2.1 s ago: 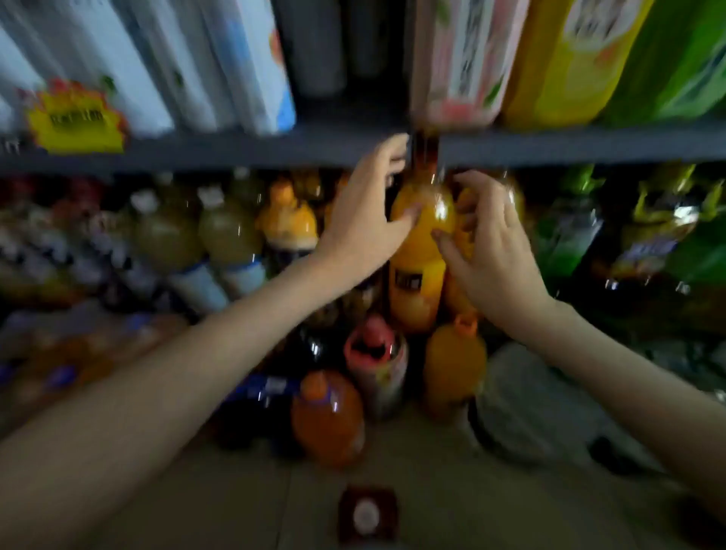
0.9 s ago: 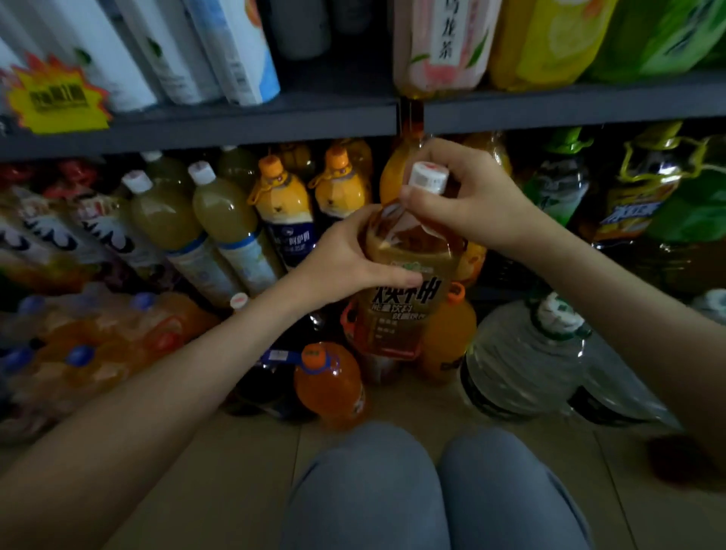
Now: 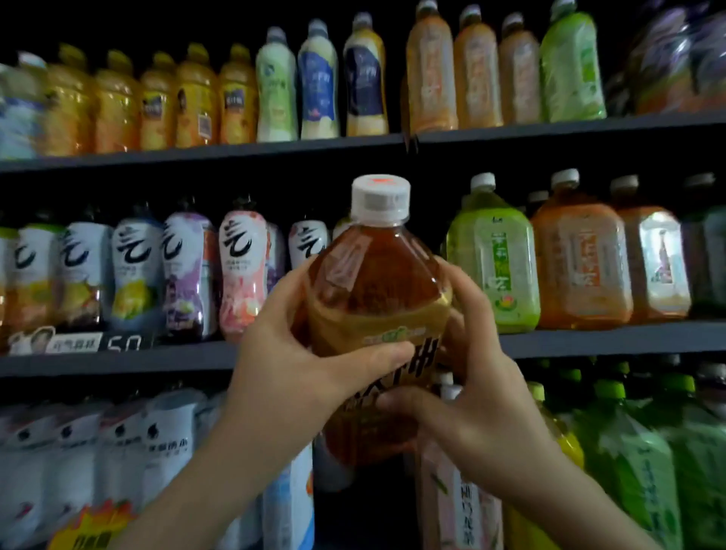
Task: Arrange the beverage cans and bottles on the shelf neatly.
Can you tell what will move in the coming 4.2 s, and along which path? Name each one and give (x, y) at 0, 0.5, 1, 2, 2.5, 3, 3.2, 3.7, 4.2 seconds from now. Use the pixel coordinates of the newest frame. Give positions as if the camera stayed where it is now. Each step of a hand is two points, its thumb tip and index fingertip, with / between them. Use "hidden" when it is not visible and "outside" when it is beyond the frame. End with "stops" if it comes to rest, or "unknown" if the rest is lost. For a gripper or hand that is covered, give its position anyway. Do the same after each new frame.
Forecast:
amber energy drink bottle with gold label: (378, 335) (394, 239) (396, 245) (394, 249) (390, 244) hidden hidden hidden hidden
left hand: (416, 370)/(372, 273) (415, 211)/(395, 188) (412, 254)/(370, 202) (395, 268)/(382, 241) (384, 268)/(372, 248) outside outside outside unknown
right hand: (380, 396)/(435, 262) (400, 252)/(439, 178) (406, 256)/(434, 208) (397, 290)/(421, 226) (391, 288)/(420, 229) outside outside outside unknown

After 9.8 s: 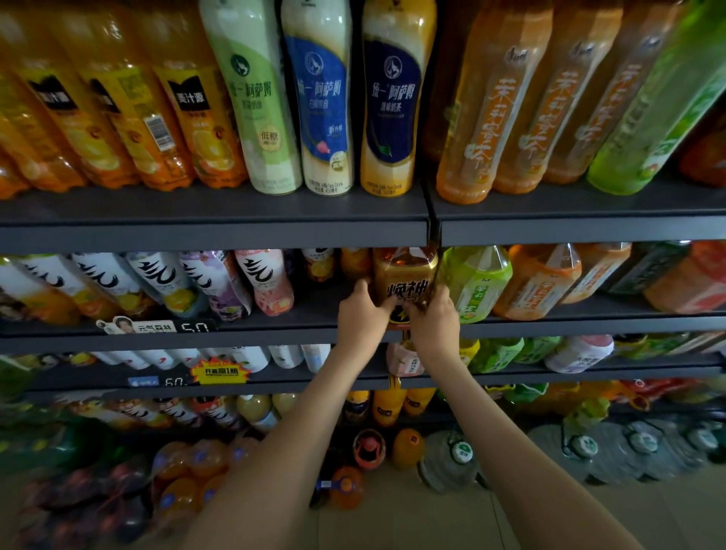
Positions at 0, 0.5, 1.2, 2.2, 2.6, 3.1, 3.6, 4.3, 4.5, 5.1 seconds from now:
left hand: (395, 292)/(372, 281) (398, 287)/(375, 283) (556, 350)/(537, 331) outside outside outside outside outside outside outside
right hand: (409, 301)/(428, 294) (411, 293)/(424, 289) (573, 353)/(571, 341) outside outside outside outside outside outside outside

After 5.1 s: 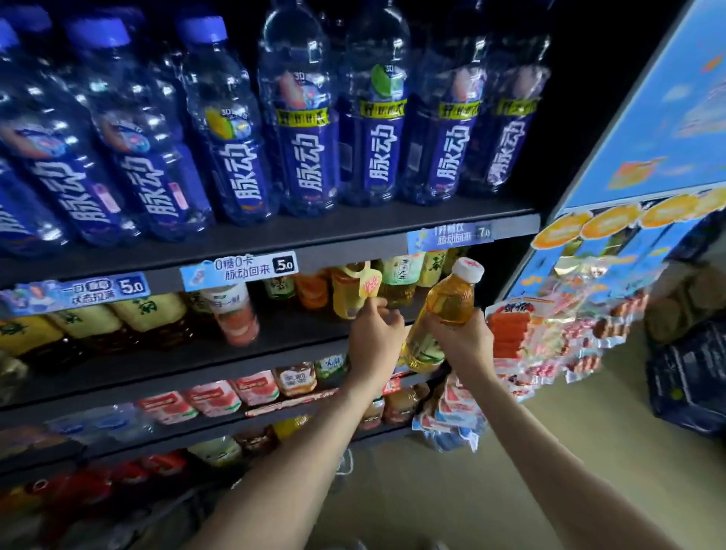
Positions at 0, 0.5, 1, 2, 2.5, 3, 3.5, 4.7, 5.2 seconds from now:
small jasmine tea bottle with white cap: (444, 318) (445, 321) (370, 367) (293, 319) (254, 303) stops
peach drink bottle with white label: (233, 313) (233, 313) (233, 313) (228, 307) (164, 359) (218, 347) (260, 334) (364, 283) (357, 278)
yellow chrysanthemum tea bottle with yellow cap: (353, 289) (353, 289) (353, 289) (353, 289) (353, 289) (353, 278) (364, 273) (431, 295) (443, 291)
left hand: (394, 308)/(386, 302) (468, 360)/(444, 334) (393, 396)/(373, 377) (254, 324)/(222, 319) (198, 376)/(163, 367) (247, 362)/(219, 355) (288, 351)/(258, 341) (384, 296)/(352, 287) (378, 288)/(338, 284)
right hand: (423, 315)/(450, 314) (431, 337)/(440, 330) (357, 393)/(361, 380) (268, 337)/(300, 307) (235, 321)/(268, 290) (321, 312)/(345, 291) (327, 299)/(368, 288) (418, 323)/(439, 297) (432, 315)/(452, 291)

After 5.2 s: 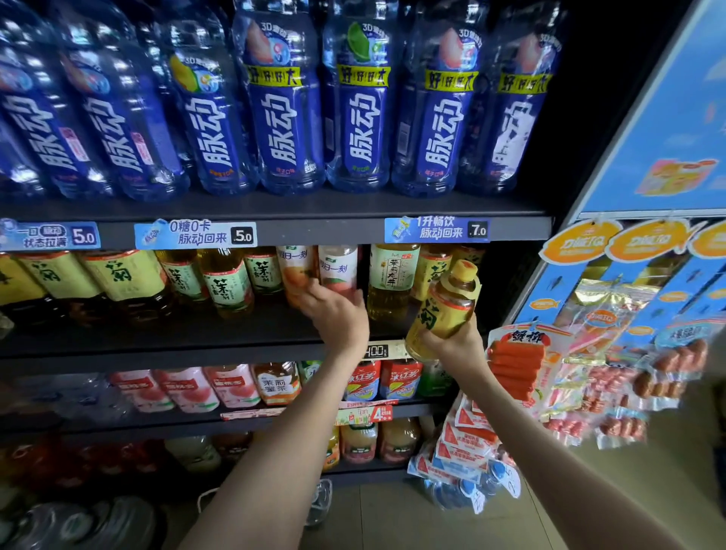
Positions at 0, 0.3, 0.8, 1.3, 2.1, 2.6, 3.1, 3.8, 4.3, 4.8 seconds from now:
yellow chrysanthemum tea bottle with yellow cap: (444, 312) (454, 311) (485, 327) (427, 297) (403, 282) (407, 288) (407, 288) hidden hidden hidden
large tea bottle with mint-green label: (391, 281) (392, 277) (399, 290) (340, 332) (320, 337) (224, 422) outside outside outside outside
left hand: (361, 290)/(318, 278) (419, 287)/(363, 264) (432, 304)/(382, 290) (375, 342)/(323, 338) (352, 347)/(305, 338) (266, 424)/(208, 407) outside outside outside outside
right hand: (417, 330)/(447, 309) (425, 326)/(454, 310) (470, 342)/(484, 322) (416, 320)/(445, 294) (386, 309)/(408, 292) (190, 419)/(235, 387) outside outside outside outside

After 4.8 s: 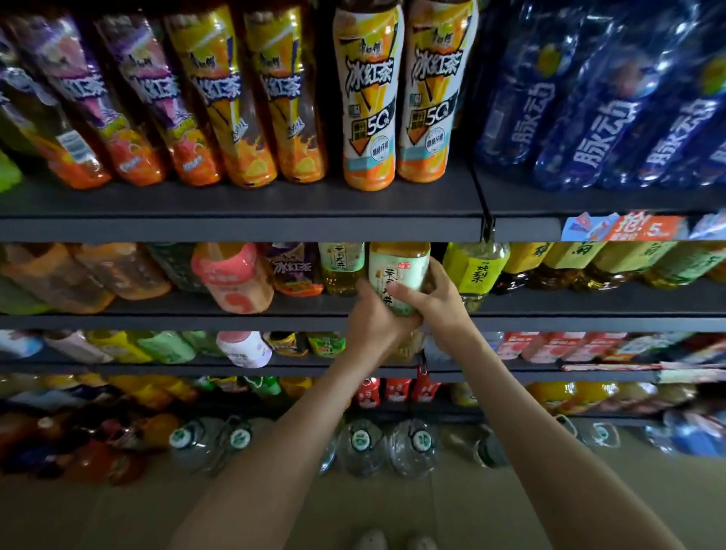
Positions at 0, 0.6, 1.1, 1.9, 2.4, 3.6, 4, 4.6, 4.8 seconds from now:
large tea bottle with mint-green label: (398, 293) (402, 271) (410, 294) (398, 271) (391, 259) stops
clear drink bottle with blue label: hidden hidden hidden hidden (461, 348) (461, 348) (458, 344) (451, 338) (447, 332)
clear drink bottle with blue label: hidden hidden hidden hidden (483, 347) (483, 347) (484, 338) (481, 331) (481, 330)
left hand: (423, 308)/(377, 281) (410, 287)/(384, 264) (421, 329)/(380, 297) (396, 287)/(383, 261) (382, 296)/(368, 285) (495, 378)/(476, 370) (470, 357)/(446, 343) (468, 350)/(431, 333) (460, 343)/(429, 331)
right hand: (386, 290)/(404, 264) (405, 287)/(421, 249) (389, 310)/(401, 303) (394, 285)/(409, 250) (399, 301)/(415, 277) (534, 373)/(537, 361) (471, 348)/(507, 333) (466, 337)/(499, 335) (463, 336)/(500, 332)

